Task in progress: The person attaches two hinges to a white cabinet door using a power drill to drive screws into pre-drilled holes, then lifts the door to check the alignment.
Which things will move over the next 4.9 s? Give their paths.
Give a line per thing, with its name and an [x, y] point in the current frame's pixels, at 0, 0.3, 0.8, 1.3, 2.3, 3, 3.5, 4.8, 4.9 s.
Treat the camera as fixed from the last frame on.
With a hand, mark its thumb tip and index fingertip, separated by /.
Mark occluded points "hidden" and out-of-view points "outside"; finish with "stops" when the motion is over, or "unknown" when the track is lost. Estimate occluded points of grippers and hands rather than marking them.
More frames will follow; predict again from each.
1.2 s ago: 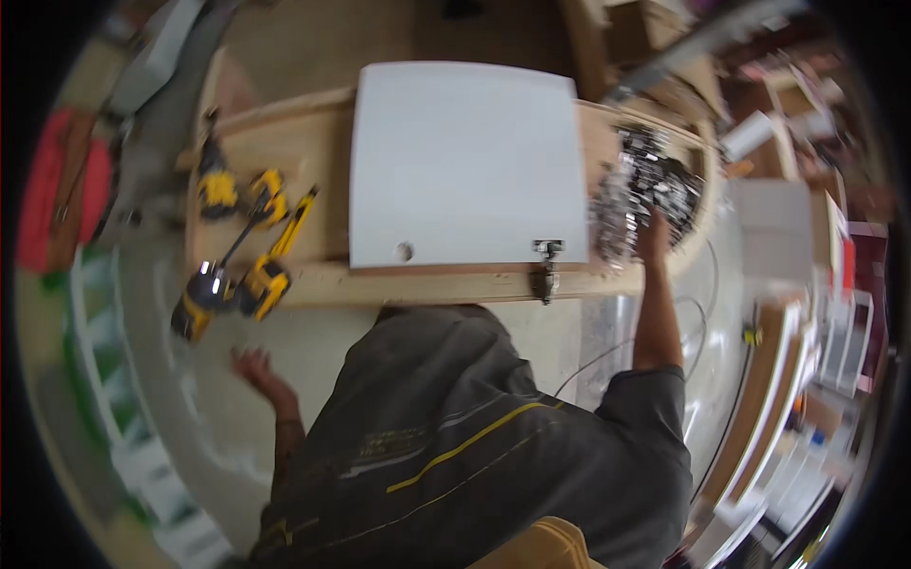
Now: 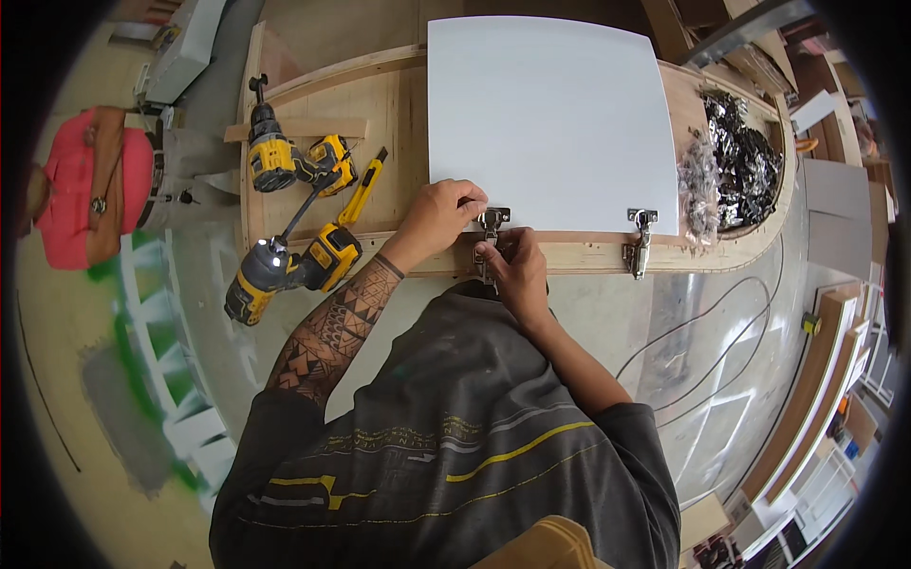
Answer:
yellow and black cordless drill with long driver bit: [270, 273] [270, 273] [270, 273] [270, 273] [270, 273] [270, 273] [270, 273] [340, 284] [349, 275]
left hand: [481, 204]/[481, 199] [483, 201]/[479, 194] [486, 206]/[475, 199] [487, 208]/[474, 201] [473, 209]/[476, 207] [478, 205]/[481, 202] [317, 292]/[294, 276] [364, 312]/[349, 294] [373, 308]/[355, 284]
right hand: [480, 246]/[502, 244] [484, 241]/[503, 257] [484, 240]/[500, 260] [486, 243]/[495, 253] [484, 249]/[499, 246] [486, 246]/[505, 246] [514, 260]/[525, 270] [455, 224]/[447, 223] [457, 224]/[447, 222]

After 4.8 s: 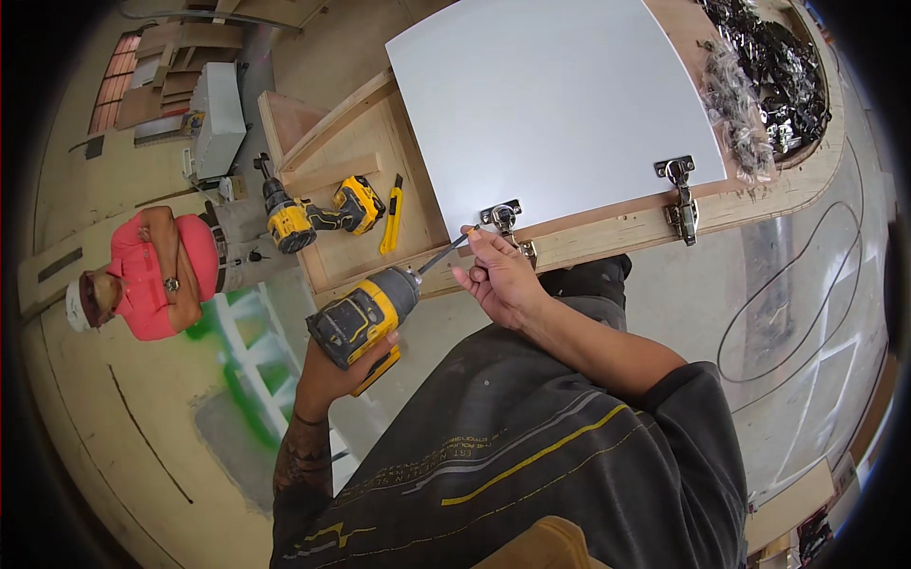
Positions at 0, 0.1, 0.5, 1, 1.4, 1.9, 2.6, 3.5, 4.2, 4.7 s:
yellow and black cordless drill with long driver bit: [362, 321] [362, 314] [369, 286] [372, 285] [383, 267] [387, 270] [404, 345] [418, 342] stops
left hand: [393, 341]/[381, 325] [395, 337]/[380, 317] [398, 321]/[377, 291] [400, 317]/[382, 286] [396, 296]/[384, 265] [400, 306]/[380, 273] [445, 364]/[433, 351] [454, 352]/[443, 311] stops
right hand: [472, 234]/[465, 234] [474, 233]/[466, 232] [475, 227]/[464, 227] [476, 226]/[463, 226] [470, 246]/[460, 248] [489, 287]/[471, 282] [545, 213]/[524, 204] [540, 205]/[526, 212] [535, 212]/[526, 213] [529, 216]/[521, 216]

